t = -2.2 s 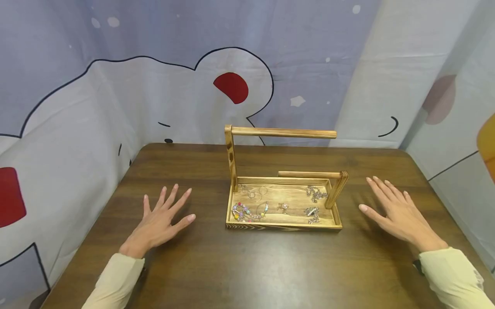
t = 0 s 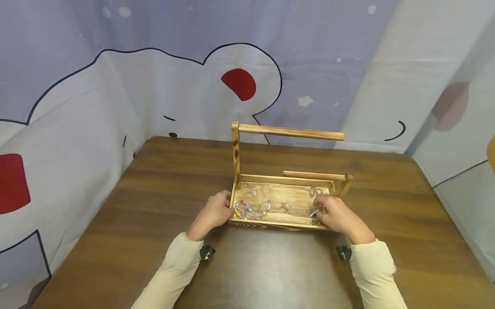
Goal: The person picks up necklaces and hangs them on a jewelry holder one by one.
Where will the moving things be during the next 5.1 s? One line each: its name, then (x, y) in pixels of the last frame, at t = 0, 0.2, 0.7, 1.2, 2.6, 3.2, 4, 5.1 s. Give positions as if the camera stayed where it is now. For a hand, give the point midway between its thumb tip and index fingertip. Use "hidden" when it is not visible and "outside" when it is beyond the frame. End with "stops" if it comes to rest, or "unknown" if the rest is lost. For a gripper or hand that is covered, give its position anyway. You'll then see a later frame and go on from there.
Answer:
pearl chain necklace with black charm: (314, 215) (314, 216) (312, 214) (308, 210) (288, 203) (288, 199) (281, 185) (281, 170)
right hand: (313, 208) (311, 210) (310, 214) (306, 210) (288, 200) (287, 189) (282, 169) (282, 155)

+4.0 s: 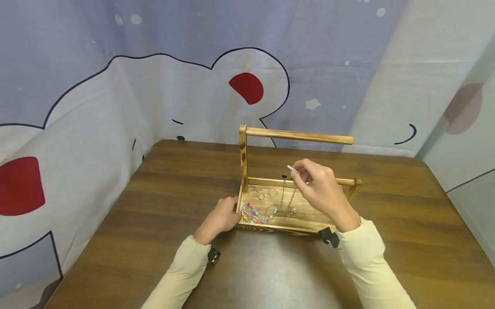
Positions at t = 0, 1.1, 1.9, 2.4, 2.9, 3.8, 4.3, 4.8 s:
pearl chain necklace with black charm: (288, 189) (289, 173) (310, 172) (327, 173) (344, 169) (347, 150) (338, 146) (320, 145)
right hand: (289, 172) (289, 158) (315, 157) (332, 159) (348, 154) (354, 133) (343, 128) (325, 126)

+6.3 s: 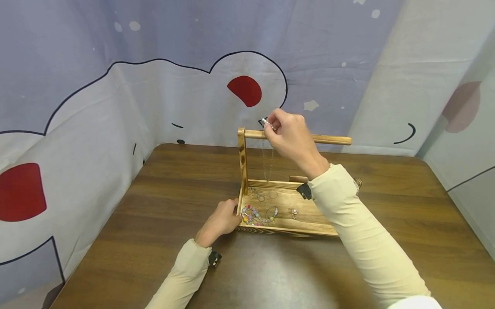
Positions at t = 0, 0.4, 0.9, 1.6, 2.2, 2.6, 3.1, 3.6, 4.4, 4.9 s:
pearl chain necklace with black charm: (267, 149) (259, 150) (254, 154) stops
thin chain necklace with small pendant: (293, 213) (293, 213) (293, 213) (293, 213) (293, 213) (293, 213) (293, 213) (295, 211) (306, 212) (308, 212)
right hand: (265, 127) (256, 128) (251, 131) (258, 139) (270, 186) (278, 202) (290, 209) (295, 211) (312, 204) (315, 209)

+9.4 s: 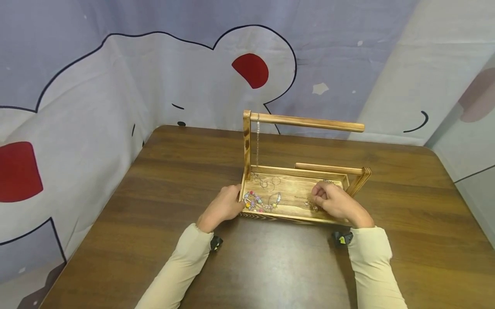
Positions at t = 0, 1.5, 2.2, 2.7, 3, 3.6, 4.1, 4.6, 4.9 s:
thin chain necklace with small pendant: (311, 204) (311, 199) (307, 190) (298, 177) (293, 170) (291, 156) (316, 157) (335, 157) (354, 155)
right hand: (311, 197) (312, 190) (307, 178) (302, 156) (296, 146) (295, 135) (318, 133) (343, 131) (362, 130)

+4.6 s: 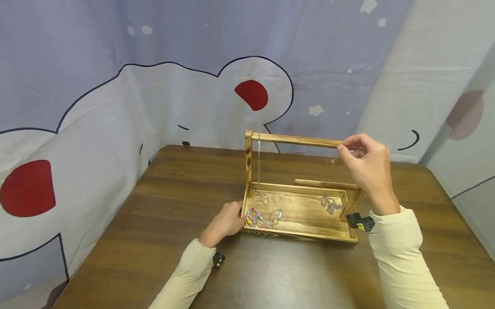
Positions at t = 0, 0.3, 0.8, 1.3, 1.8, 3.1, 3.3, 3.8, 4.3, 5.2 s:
thin chain necklace with small pendant: (331, 171) (349, 169) (359, 165) (350, 161) (338, 161) (295, 159) (288, 158) (279, 159) (270, 161) (273, 162)
right hand: (337, 147) (354, 146) (363, 140) (352, 136) (340, 135) (294, 133) (288, 134) (276, 135) (271, 137) (272, 195)

